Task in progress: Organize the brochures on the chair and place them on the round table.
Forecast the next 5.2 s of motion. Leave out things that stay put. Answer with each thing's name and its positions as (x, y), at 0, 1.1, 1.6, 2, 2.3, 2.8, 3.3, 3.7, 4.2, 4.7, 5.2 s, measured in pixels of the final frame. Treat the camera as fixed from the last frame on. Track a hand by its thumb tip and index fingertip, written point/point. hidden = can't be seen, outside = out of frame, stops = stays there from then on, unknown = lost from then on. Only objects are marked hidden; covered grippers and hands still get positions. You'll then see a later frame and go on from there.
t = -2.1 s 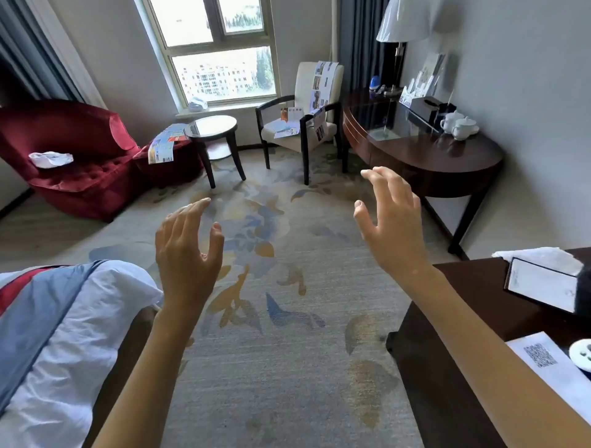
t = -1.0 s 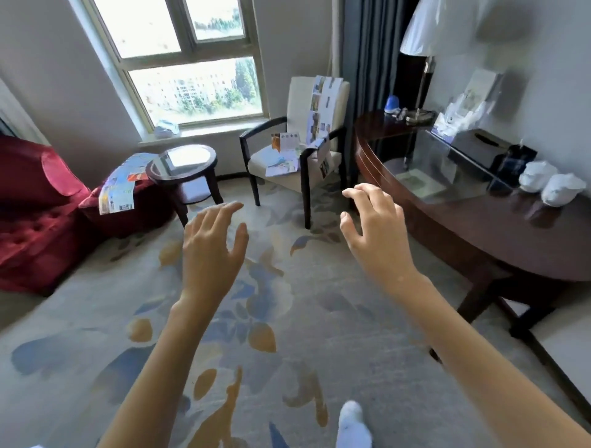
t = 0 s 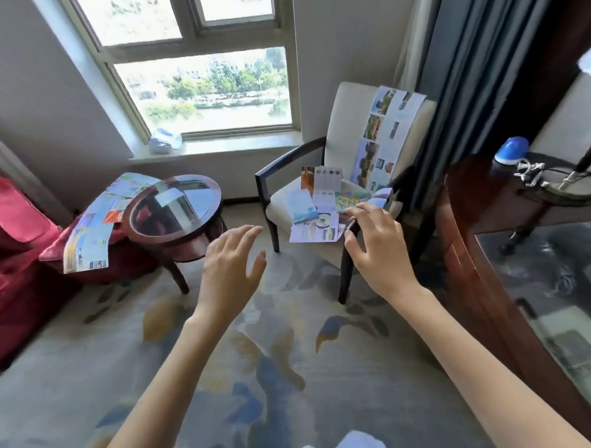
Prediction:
light blue paper sleeve with teal skyline: (301, 206) (301, 206) (300, 204) (302, 205) (300, 194) stops
green illustrated map brochure: (352, 200) (352, 200) (352, 200) (352, 200) (352, 200) (352, 199) (352, 190) (344, 182) stops
left hand: (260, 252)/(257, 230) (299, 193)/(296, 191) (295, 212)/(296, 211) (293, 208)/(293, 212) (292, 201)/(293, 200) (297, 200)/(298, 199) (294, 198)/(295, 201) (288, 194)/(292, 194) stops
right hand: (346, 231)/(348, 210) (326, 191)/(326, 191) (311, 208)/(315, 209) (317, 205)/(315, 206) (344, 206)/(340, 207) (348, 208)/(348, 213) (349, 199)/(350, 199) (350, 186)/(356, 190) stops

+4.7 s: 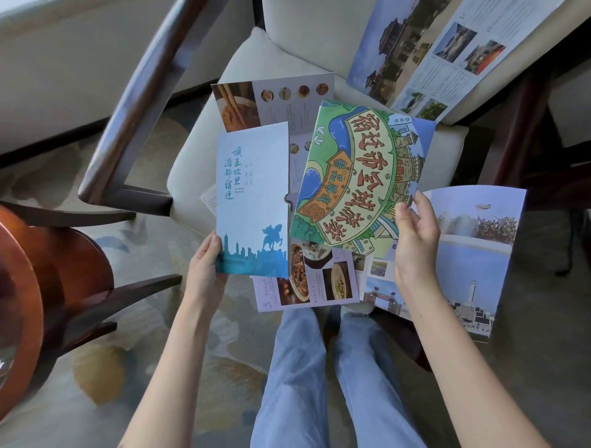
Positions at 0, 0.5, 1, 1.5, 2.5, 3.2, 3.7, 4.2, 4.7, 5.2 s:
light blue paper sleeve with teal skyline: (253, 201) (252, 203) (251, 203) (266, 218) (269, 208) (258, 193) (257, 193) (261, 201) (262, 206) (262, 210)
green illustrated map brochure: (362, 179) (365, 180) (365, 181) (363, 199) (338, 243) (329, 249) (331, 244) (323, 214) (312, 197) (311, 205)
left hand: (222, 236)/(234, 226) (220, 235)/(231, 225) (222, 237)/(232, 227) (233, 239)/(240, 234) (289, 241)/(270, 217) (274, 228)/(261, 210) (274, 226)/(259, 209) (279, 234)/(263, 214) (267, 237)/(262, 221) (238, 226)/(231, 215)
right hand: (397, 205)/(401, 191) (395, 207)/(400, 194) (394, 213)/(403, 199) (394, 219)/(402, 209) (373, 246)/(373, 231) (370, 245)/(368, 226) (370, 238)/(369, 220) (355, 205)/(349, 194) (345, 202)/(343, 192) (338, 211)/(336, 201)

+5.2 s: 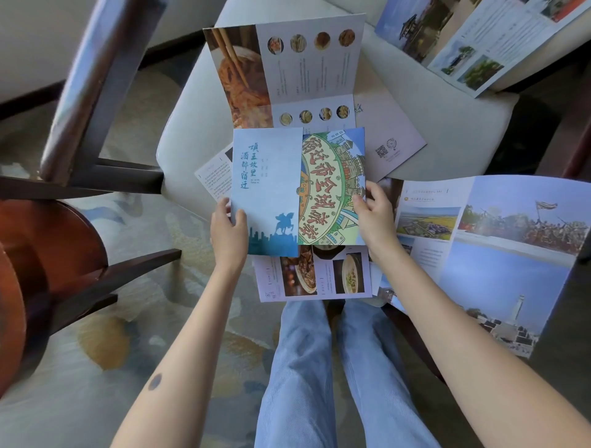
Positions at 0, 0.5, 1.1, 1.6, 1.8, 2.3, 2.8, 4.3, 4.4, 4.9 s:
light blue paper sleeve with teal skyline: (266, 191) (294, 191) (317, 180) (337, 158) (293, 153) (69, 253) outside outside stops
green illustrated map brochure: (323, 188) (341, 187) (377, 175) (437, 143) (399, 131) (39, 237) outside outside stops
left hand: (238, 210)/(230, 196) (263, 210)/(264, 197) (286, 207)/(282, 194) (306, 199)/(297, 185) (248, 221)/(236, 205) outside outside outside (8, 298)/(18, 282) (213, 221)/(215, 208)
right hand: (355, 196)/(353, 184) (345, 201)/(343, 187) (361, 207)/(373, 185) (418, 204)/(430, 177) (380, 207)/(403, 161) (40, 323)/(49, 274) outside (113, 255)/(116, 230) (203, 253)/(210, 229) (397, 230)/(405, 219)

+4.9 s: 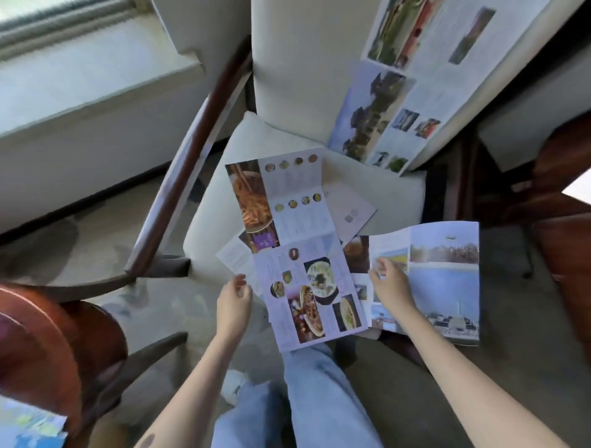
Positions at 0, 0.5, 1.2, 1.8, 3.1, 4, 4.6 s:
food brochure with crab cover: (295, 248) (298, 244) (295, 264) (307, 246) (297, 215) (294, 227) (241, 222)
left hand: (245, 285)/(243, 276) (247, 174)/(242, 147) (267, 228)/(270, 222) (292, 240)/(290, 215) (286, 228)/(289, 222) (281, 219)/(284, 216) (178, 229)/(180, 239)
right hand: (372, 269)/(375, 261) (343, 240)/(347, 237) (328, 251)/(341, 247) (336, 221)/(335, 220) (349, 226)/(339, 218) (335, 226)/(321, 247) (264, 217)/(257, 214)

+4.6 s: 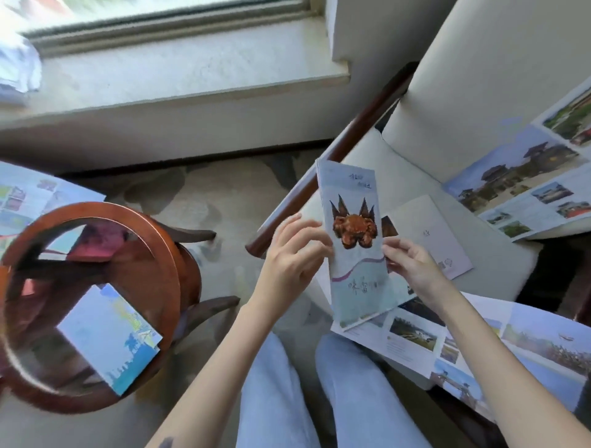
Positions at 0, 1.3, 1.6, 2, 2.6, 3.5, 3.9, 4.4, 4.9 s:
food brochure with crab cover: (354, 242) (172, 266) (171, 268) (158, 280) stops
brochure with wine jar cover: (420, 245) (420, 245) (420, 245) (420, 245) (420, 245) (370, 260) (375, 258) (357, 247) (329, 259)
left hand: (325, 244)/(322, 252) (130, 294)/(130, 290) (132, 294)/(138, 288) (199, 302)/(209, 290) (311, 294)/(308, 300) (329, 288)/(318, 289) (323, 279)/(318, 280) (324, 263)/(325, 262) (322, 259)/(324, 258)
right hand: (381, 248)/(378, 244) (172, 254)/(173, 255) (174, 255)/(178, 253) (221, 241)/(216, 238) (433, 298)/(431, 294) (455, 260)/(466, 253) (460, 264)/(459, 262) (410, 274)/(408, 266) (353, 274)/(361, 257)

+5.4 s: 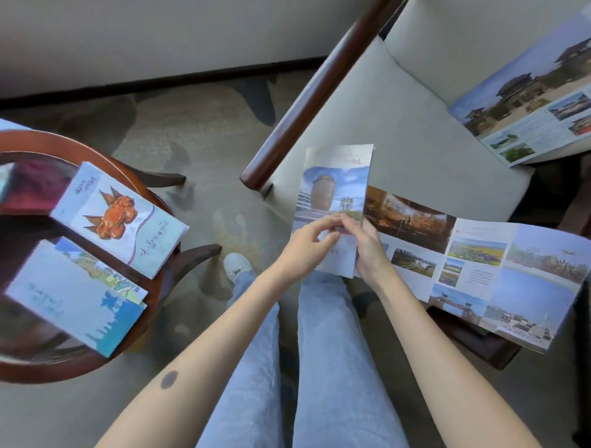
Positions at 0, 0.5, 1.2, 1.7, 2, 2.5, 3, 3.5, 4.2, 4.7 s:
brochure with wine jar cover: (331, 209) (296, 210) (146, 221) (130, 211) (141, 216) (130, 226) stops
scenic brochure with monument photos: (466, 263) (466, 263) (466, 263) (466, 263) (466, 263) (466, 263) (466, 263) (445, 261) (445, 263) (436, 253)
left hand: (335, 233)/(350, 220) (218, 196)/(239, 203) (118, 263)/(119, 265) (102, 250)/(104, 253) (112, 251)/(111, 257) (132, 229)/(133, 240) (303, 251)/(298, 242) (345, 254)/(326, 247) (353, 250)/(343, 247) (351, 226)/(354, 216)
right hand: (343, 212)/(329, 211) (295, 205)/(288, 192) (152, 218)/(151, 206) (133, 201)/(131, 193) (148, 205)/(147, 197) (132, 201)/(136, 188) (399, 197)/(386, 194) (560, 252)/(571, 236) (521, 232)/(514, 218) (490, 200)/(486, 197)

